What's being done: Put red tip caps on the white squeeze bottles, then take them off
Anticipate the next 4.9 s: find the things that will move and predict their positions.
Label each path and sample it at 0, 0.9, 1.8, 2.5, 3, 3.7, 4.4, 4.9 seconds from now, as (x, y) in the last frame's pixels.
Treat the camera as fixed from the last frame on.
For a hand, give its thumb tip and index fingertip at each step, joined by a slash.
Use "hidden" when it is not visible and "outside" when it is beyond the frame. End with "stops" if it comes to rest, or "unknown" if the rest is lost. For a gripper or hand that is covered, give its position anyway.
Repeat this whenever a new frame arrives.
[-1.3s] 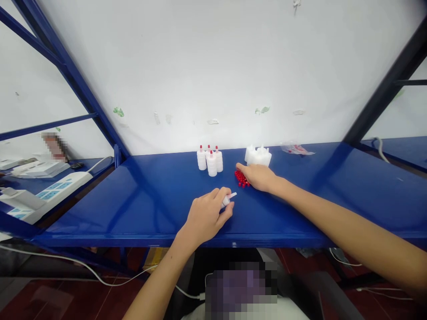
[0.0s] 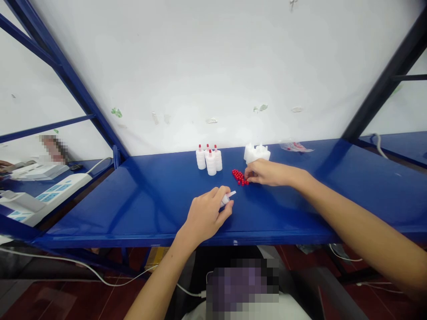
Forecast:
left hand: (231, 202)/(230, 196) (231, 202)/(230, 196) (231, 202)/(230, 195) (231, 202)/(230, 196) (231, 202)/(230, 196) (230, 201)/(227, 193) (223, 196)/(220, 199) (230, 198)/(224, 203)
right hand: (251, 180)/(249, 183) (249, 178)/(246, 182) (247, 184)/(251, 186) (247, 178)/(251, 184) (253, 182)/(254, 184) (238, 176)/(241, 180) (247, 169)/(254, 172) (255, 170)/(262, 170)

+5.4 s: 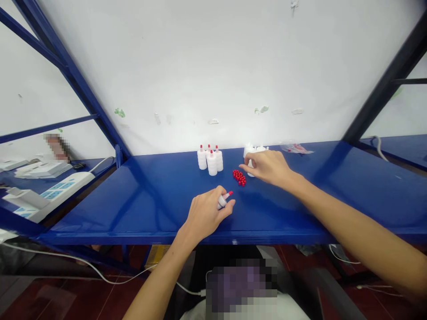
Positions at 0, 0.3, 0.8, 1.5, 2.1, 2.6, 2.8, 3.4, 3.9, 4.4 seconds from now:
white squeeze bottle: (222, 202) (221, 201) (220, 201) (222, 202) (222, 204) (223, 203) (223, 203) (218, 201) (213, 199) (218, 196)
white plastic bottle: (252, 167) (252, 168) (252, 169) hidden hidden hidden hidden (235, 171) (252, 169) hidden
red tip cap: (231, 193) (230, 192) hidden hidden hidden hidden hidden (222, 194) (218, 192) (226, 186)
left hand: (232, 201)/(225, 202) (230, 200)/(226, 199) (228, 199)/(224, 204) (225, 201)/(233, 193) (228, 201)/(232, 197) (229, 201)/(232, 198) (229, 201)/(232, 196) (229, 198)/(224, 190) (213, 194)/(217, 205) (228, 196)/(226, 190)
right hand: (242, 166)/(247, 166) (230, 187)/(234, 184) (226, 195)/(234, 199) (234, 177)/(247, 186) (250, 183)/(256, 183) (246, 181)/(247, 183) (247, 180)/(248, 182) (239, 170)/(244, 177) (254, 164)/(260, 171) (239, 169)/(245, 174)

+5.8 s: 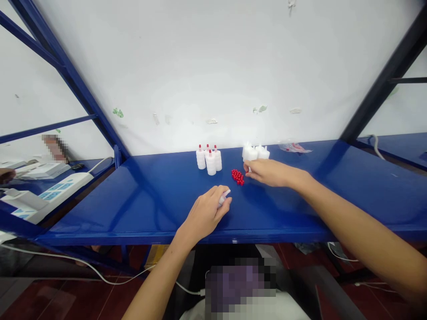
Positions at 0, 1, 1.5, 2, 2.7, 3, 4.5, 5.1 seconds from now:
white plastic bottle: hidden (253, 166) (236, 168) (252, 168) stops
left hand: (230, 200)/(231, 195) (230, 201)/(231, 196) (223, 194)/(226, 197) (234, 201)/(230, 199) (231, 200)/(226, 203) (232, 201)/(231, 195) (227, 197)/(221, 208) (233, 202)/(229, 195)
right hand: (247, 175)/(249, 175) (230, 191)/(237, 192) (243, 165)/(247, 171) (256, 160)/(260, 164) (226, 192)/(234, 195) (231, 182)/(242, 189) (256, 154)/(259, 159) (238, 171)/(242, 174)

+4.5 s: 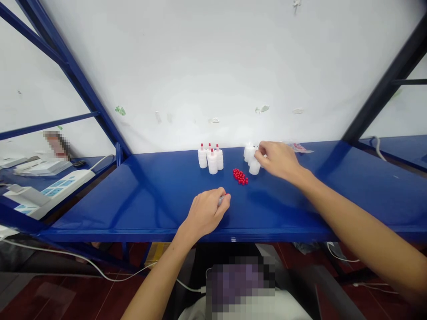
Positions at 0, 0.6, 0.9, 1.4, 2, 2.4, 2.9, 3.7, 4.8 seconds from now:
white squeeze bottle: (220, 201) (226, 196) (224, 194) (225, 194) (226, 197) (226, 197) (225, 196) (210, 161) (211, 157)
red tip cap: hidden (232, 188) (231, 186) hidden hidden hidden hidden (212, 150) (210, 144)
left hand: (228, 195)/(222, 206) (235, 200)/(230, 194) (231, 198)/(228, 197) (230, 198)/(230, 196) (234, 201)/(231, 196) (234, 202)/(231, 196) (235, 200)/(232, 194) (217, 158)/(208, 154) (227, 199)/(227, 195)
right hand: (258, 153)/(261, 158) (240, 170)/(244, 173) (227, 192)/(237, 194) (229, 187)/(241, 193) (250, 181)/(253, 181) (250, 184)/(254, 185) (232, 190)/(241, 194) (261, 151)/(261, 154) (231, 194)/(231, 194)

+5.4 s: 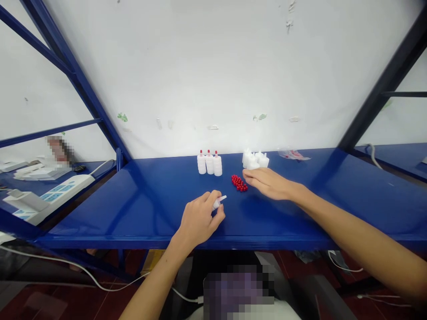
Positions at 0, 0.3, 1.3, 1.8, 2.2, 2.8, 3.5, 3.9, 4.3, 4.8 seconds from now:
white plastic bottle: (252, 164) (252, 164) hidden hidden hidden (236, 177) (256, 174) stops
right hand: (245, 180)/(253, 185) (253, 188)/(256, 189) (246, 179)/(247, 182) (250, 175)/(250, 178) (240, 180)/(246, 186) (242, 176)/(243, 178) (228, 201)/(228, 198) (227, 204)/(230, 208) (240, 180)/(251, 191) (244, 186)/(248, 186)

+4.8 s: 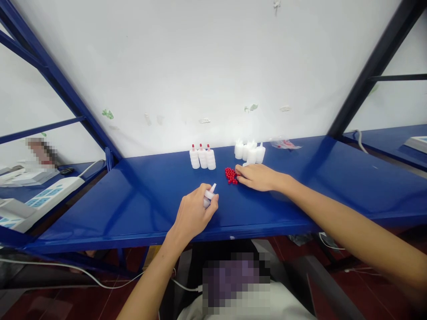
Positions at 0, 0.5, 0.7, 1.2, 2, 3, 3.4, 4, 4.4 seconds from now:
white squeeze bottle: (208, 197) (213, 197) (214, 196) (213, 199) (211, 202) (212, 202) stops
red tip cap: hidden hidden hidden (211, 194) (221, 192) (222, 194) hidden hidden hidden
left hand: (215, 195)/(212, 193) (220, 200)/(218, 191) (221, 201)/(221, 191) (210, 194)/(208, 209) (222, 202)/(218, 197) (225, 206)/(225, 197) (224, 205)/(221, 203) stops
right hand: (238, 178)/(241, 178) (233, 176)/(237, 178) (223, 193)/(224, 194) (249, 156)/(251, 158) (226, 186)/(224, 182) (221, 199)/(229, 201) (224, 190)/(239, 197) (239, 181)/(245, 183) (237, 179)/(241, 181)

